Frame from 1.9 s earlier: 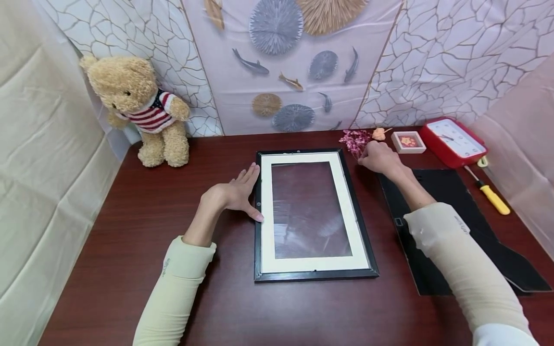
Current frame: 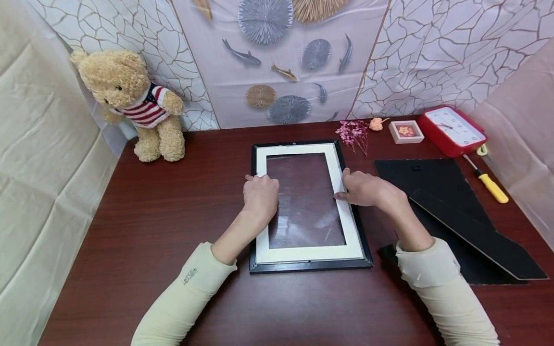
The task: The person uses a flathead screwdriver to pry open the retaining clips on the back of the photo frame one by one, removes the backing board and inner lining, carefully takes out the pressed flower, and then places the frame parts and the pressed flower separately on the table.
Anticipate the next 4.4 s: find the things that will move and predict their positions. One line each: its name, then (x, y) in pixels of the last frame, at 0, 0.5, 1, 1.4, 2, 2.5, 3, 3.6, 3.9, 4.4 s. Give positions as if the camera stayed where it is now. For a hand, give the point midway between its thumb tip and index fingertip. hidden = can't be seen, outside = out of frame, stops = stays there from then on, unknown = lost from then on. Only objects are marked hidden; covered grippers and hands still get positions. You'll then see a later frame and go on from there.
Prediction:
left hand: (273, 187) (274, 184) (271, 185) (271, 184) (271, 180) (271, 180) (271, 185) (260, 169) (263, 163) (267, 158)
right hand: (344, 183) (344, 183) (342, 182) (341, 183) (339, 183) (340, 183) (340, 173) (341, 175) (344, 171) (339, 168)

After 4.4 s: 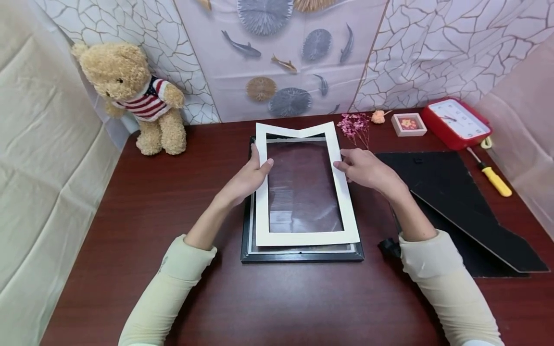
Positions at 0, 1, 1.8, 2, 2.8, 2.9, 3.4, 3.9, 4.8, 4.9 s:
white paper mat: (303, 183) (357, 187) (410, 194) (415, 198) (413, 203) stops
left hand: (267, 151) (315, 156) (361, 167) (370, 173) (365, 174) (364, 172) (282, 148) (244, 164) (253, 170) (255, 170)
right hand: (339, 162) (402, 162) (449, 172) (455, 177) (453, 179) (453, 178) (400, 177) (349, 196) (343, 187) (344, 187)

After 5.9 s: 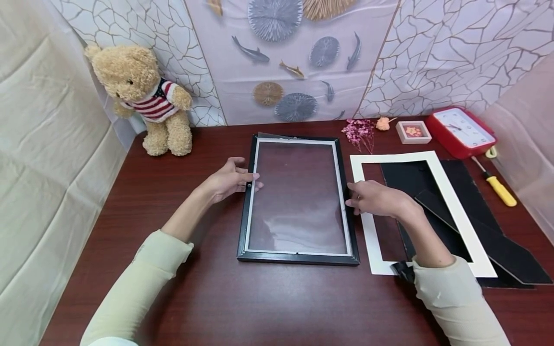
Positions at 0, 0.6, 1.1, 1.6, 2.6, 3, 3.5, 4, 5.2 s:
clear plastic sheet: (298, 194) (299, 197) (299, 195) (298, 195) (303, 198) (307, 200) (305, 200) (299, 197) (286, 189)
black photo frame: (297, 196) (299, 198) (299, 196) (298, 196) (304, 199) stops
left hand: (257, 167) (254, 172) (256, 167) (255, 168) (267, 180) (269, 184) (267, 186) (261, 183) (252, 169)
right hand: (352, 193) (351, 201) (351, 204) (352, 196) (356, 207) (359, 207) (358, 207) (354, 193) (336, 186)

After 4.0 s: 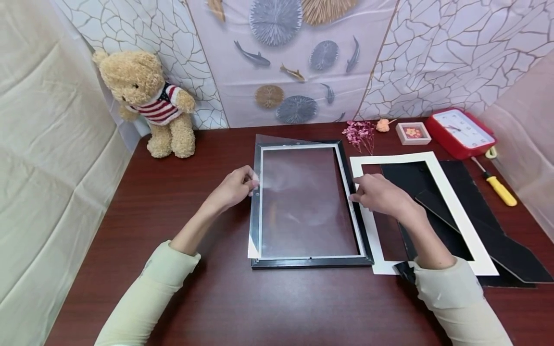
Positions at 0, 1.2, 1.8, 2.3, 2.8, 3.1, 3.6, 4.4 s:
clear plastic sheet: (300, 197) (287, 189) (266, 184) (238, 186) (214, 200) (200, 202) (185, 211) hidden
left hand: (262, 183) (253, 170) (231, 163) (205, 162) (182, 176) (168, 180) (158, 188) unknown
right hand: (354, 194) (337, 186) (319, 177) (291, 180) (265, 191) (247, 188) (228, 197) unknown

